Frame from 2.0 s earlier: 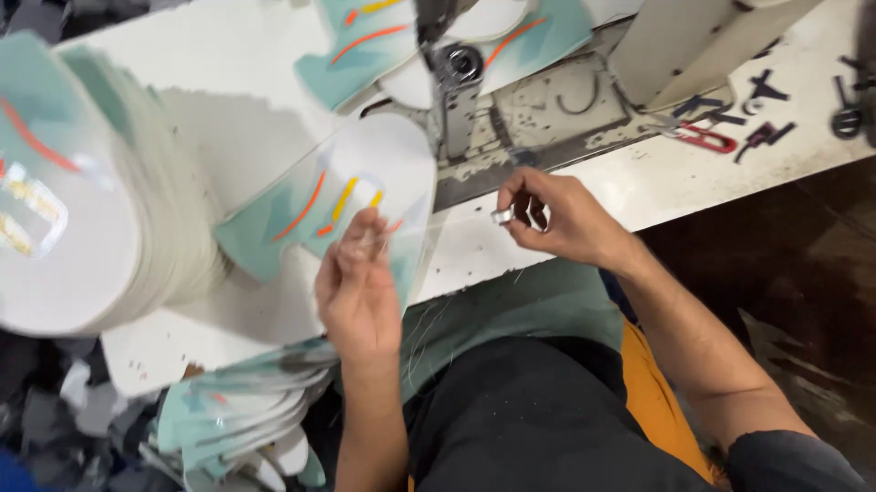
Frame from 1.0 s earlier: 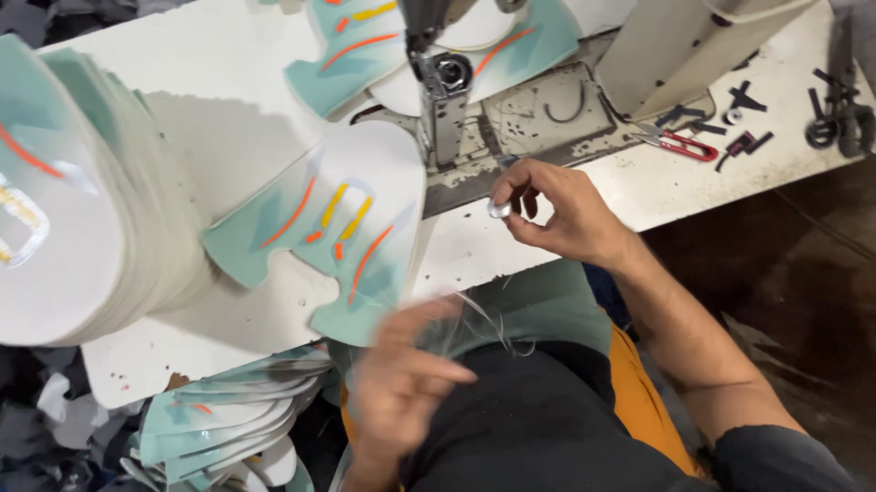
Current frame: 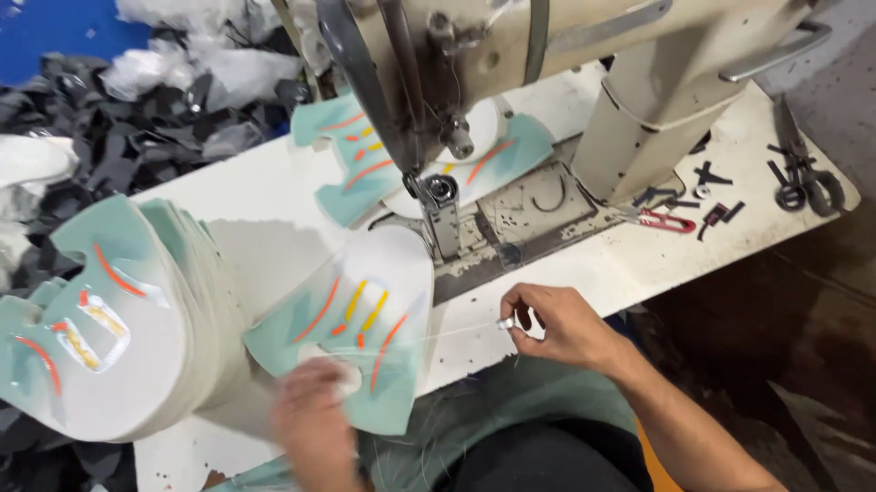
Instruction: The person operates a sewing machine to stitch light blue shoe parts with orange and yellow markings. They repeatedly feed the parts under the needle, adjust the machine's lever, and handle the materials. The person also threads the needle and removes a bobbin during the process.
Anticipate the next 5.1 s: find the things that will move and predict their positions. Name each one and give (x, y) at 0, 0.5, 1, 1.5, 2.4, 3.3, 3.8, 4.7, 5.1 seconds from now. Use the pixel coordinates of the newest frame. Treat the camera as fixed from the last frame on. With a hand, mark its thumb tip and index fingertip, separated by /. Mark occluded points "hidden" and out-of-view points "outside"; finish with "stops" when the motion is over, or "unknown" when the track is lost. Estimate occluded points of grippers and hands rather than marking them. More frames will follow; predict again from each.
small metal bobbin: (508, 324) (491, 327) (502, 337) (496, 328) (491, 299) (442, 196) (419, 176) (436, 187) (436, 187)
length of white thread: (424, 338) (472, 332) (457, 328) (452, 346) (434, 315) (453, 389) (482, 397) (511, 393) (489, 314)
left hand: (314, 389)/(309, 385) (458, 345)/(449, 308) (427, 350)/(429, 319) (426, 346)/(442, 358) (360, 336)/(370, 331) (442, 470)/(446, 454) (499, 463)/(499, 458) (544, 471)/(538, 464) (446, 285)/(474, 278)
right hand: (514, 335)/(509, 317) (498, 338)/(494, 318) (506, 349)/(498, 334) (504, 335)/(501, 319) (503, 309)/(500, 294) (457, 201)/(455, 189) (443, 179)/(441, 175) (463, 193)/(454, 201) (510, 262)/(493, 265)

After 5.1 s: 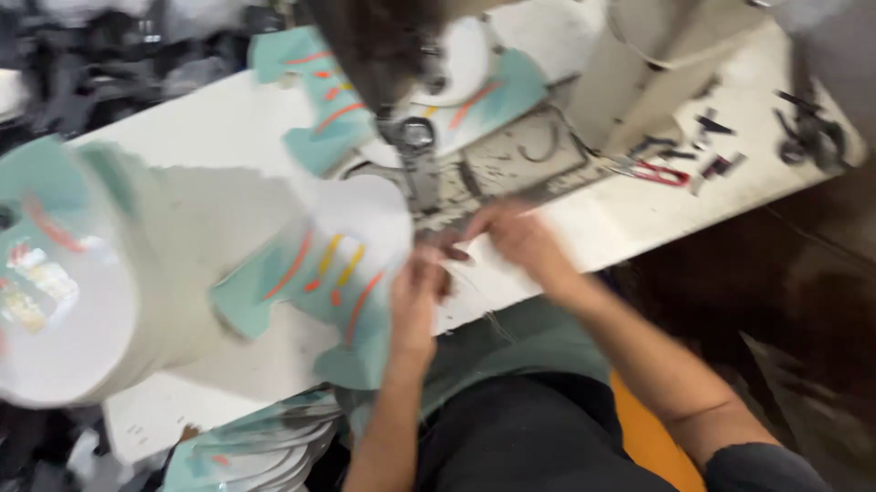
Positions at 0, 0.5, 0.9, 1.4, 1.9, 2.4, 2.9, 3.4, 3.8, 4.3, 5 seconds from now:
length of white thread: (472, 287) (402, 383) (406, 371) (420, 417) (625, 363) (683, 266) hidden hidden hidden hidden hidden
red thread snips: (654, 172) (658, 203) (528, 203) (443, 247) (557, 235) stops
metal bobbin cover plate: (487, 222) (487, 222) (487, 222) (487, 222) (487, 222) (487, 222) (487, 233) (446, 149) (434, 156) (431, 151) (419, 152)
left hand: (428, 257)/(458, 250) (364, 376)/(372, 369) (438, 385)/(442, 383) (457, 432)/(457, 428) unknown
right hand: (495, 233)/(477, 236) (660, 216)/(655, 200) (556, 194)/(540, 198) (475, 230)/(473, 247) (593, 267)/(562, 251) (702, 268)/(714, 253) (503, 244)/(494, 223) (464, 137)/(465, 128) (448, 140)/(443, 141) (450, 150)/(439, 137) (450, 160)/(444, 144)

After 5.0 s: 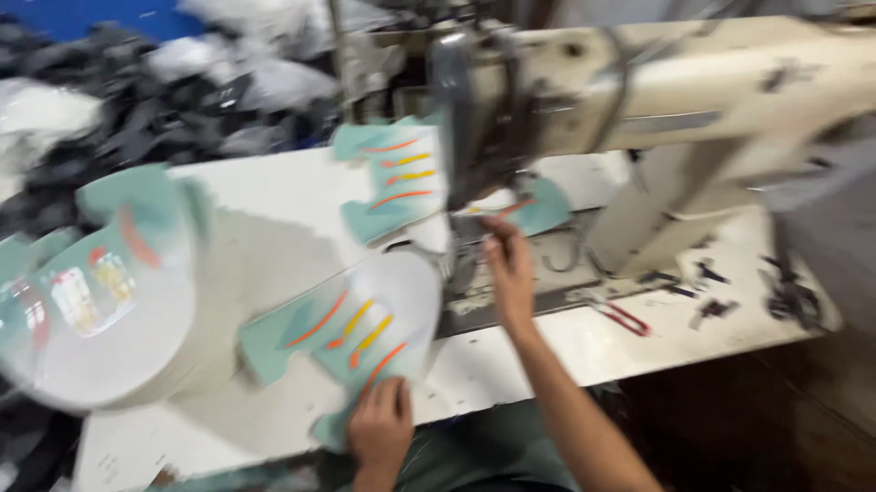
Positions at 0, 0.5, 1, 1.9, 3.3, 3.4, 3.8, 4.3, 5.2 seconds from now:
light blue and white shoe upper: (359, 331) (359, 331) (356, 328) (359, 334) (360, 283) (355, 273) (348, 265) (372, 282) (368, 220)
left hand: (403, 388)/(399, 385) (407, 383)/(402, 379) (392, 380)/(353, 354) (381, 416)/(348, 372) (340, 360)/(328, 306) (332, 354)/(323, 299) (330, 347)/(321, 288) (403, 357)/(368, 310) (417, 289)/(366, 240)
right hand: (490, 240)/(485, 225) (481, 248)/(486, 238) (493, 256)/(499, 259) (509, 284)/(506, 290) (533, 235)/(535, 232) (532, 232)/(533, 232) (528, 200)/(521, 209) (474, 276)/(458, 289) (456, 267)/(450, 288)

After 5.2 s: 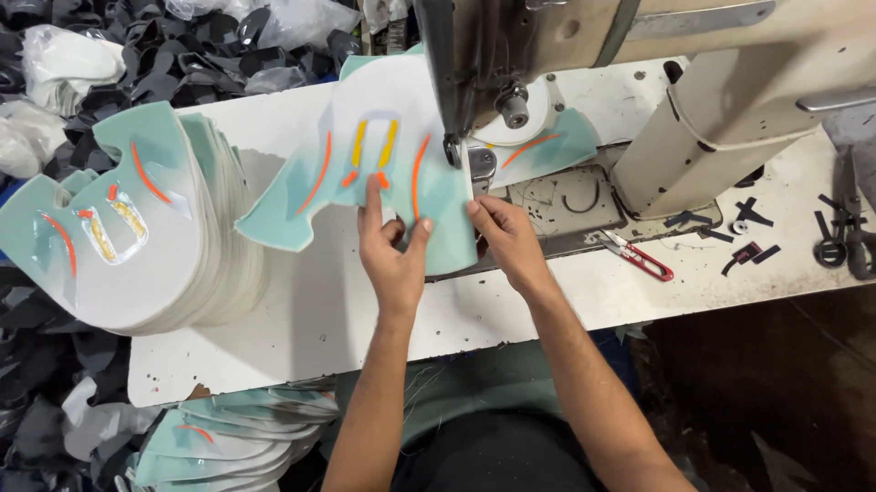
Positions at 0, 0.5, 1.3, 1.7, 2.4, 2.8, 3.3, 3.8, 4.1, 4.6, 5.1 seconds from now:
light blue and white shoe upper: (372, 150) (358, 96) (396, 60) (421, 102) stops
small stack of light blue shoe uppers: (115, 230) (115, 230) (115, 230) (115, 230) (137, 225) (136, 211) (211, 184) (444, 337) (463, 326) (459, 289) (519, 285)
light blue and white shoe upper: hidden hidden hidden hidden hidden hidden hidden hidden (462, 325) (431, 353) (407, 341)
metal sewing machine lever: (838, 101) (838, 101) (750, 124) hidden hidden hidden hidden hidden hidden hidden hidden
left hand: (428, 226)/(374, 174) (419, 166)/(362, 130) (418, 129)/(376, 88) (173, 195)/(72, 214) (137, 255)/(118, 253) (125, 247)/(111, 231) (176, 223)/(72, 185) (416, 379)/(358, 338) (439, 358)/(378, 318) (408, 408)/(394, 370) (396, 398)/(381, 357)
right hand: (470, 202)/(464, 225) (468, 188)/(459, 213) (743, 164)/(778, 122) (554, 301)/(543, 297) (433, 366)/(424, 369) (436, 381)/(428, 386) (428, 388)/(419, 393) (520, 317)/(535, 281) (523, 322)/(557, 278) (510, 258)/(529, 223) (474, 195)/(458, 216)

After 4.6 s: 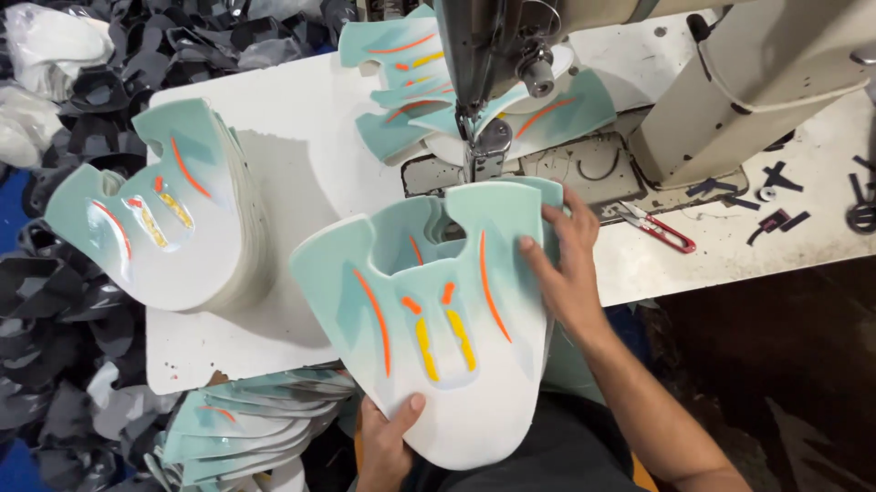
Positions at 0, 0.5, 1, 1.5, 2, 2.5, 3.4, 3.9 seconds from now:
light blue and white shoe upper: (424, 66) (424, 66) (424, 66) (424, 66) (404, 52) (399, 6) hidden hidden
small stack of light blue shoe uppers: (472, 280) (536, 274) stops
light blue and white shoe upper: (443, 344) (419, 331) (412, 297) (414, 293) (410, 291) (399, 277) (375, 158) (357, 127)
metal sewing machine lever: hidden hidden outside (853, 80) outside stops
left hand: (421, 399)/(406, 359) (409, 390)/(392, 347) (392, 356)/(380, 328) (400, 349)/(388, 315) (409, 348)/(390, 317) (370, 314)/(353, 281) (347, 198)/(324, 171) (344, 171)/(323, 153)
right hand: (525, 244)/(546, 207) (485, 177)/(468, 199) (510, 161)/(512, 174) (787, 98)/(825, 66) (488, 85)/(494, 65) (491, 239)/(484, 251) (474, 169)/(455, 186) (471, 164)/(455, 191)

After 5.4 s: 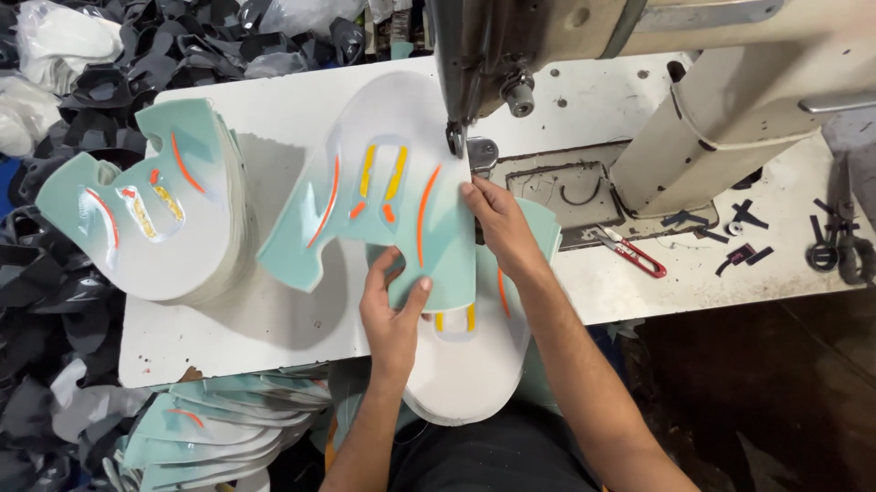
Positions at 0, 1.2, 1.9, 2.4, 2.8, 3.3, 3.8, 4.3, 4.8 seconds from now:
small stack of light blue shoe uppers: (456, 323) (456, 323) (459, 300) (519, 286) stops
light blue and white shoe upper: (382, 174) (366, 105) (387, 129) (387, 129) (387, 129) (387, 129) (387, 129) (367, 119) (416, 73)
light blue and white shoe upper: (456, 318) (456, 318) (457, 297) (459, 341) (403, 329) (402, 285) (401, 288) (401, 270) (388, 277)
metal sewing machine lever: (838, 104) (857, 82) (822, 90) (800, 95) (800, 95) (795, 110) (789, 124) (796, 109) (802, 93)
left hand: (427, 279)/(398, 249) (414, 150)/(388, 128) (411, 314)/(360, 282) (441, 423)/(428, 374) (404, 420)/(377, 353) (395, 348)/(385, 317) (395, 346)/(381, 310) (406, 335)/(393, 307) (367, 324)/(355, 297)
right hand: (464, 183)/(448, 192) (726, 120)/(745, 60) (522, 311)/(544, 265) (528, 277)/(549, 242) (458, 191)/(448, 216) (488, 181)/(489, 191) (750, 137)/(787, 103) (454, 123)/(454, 98) (505, 220)/(483, 227)

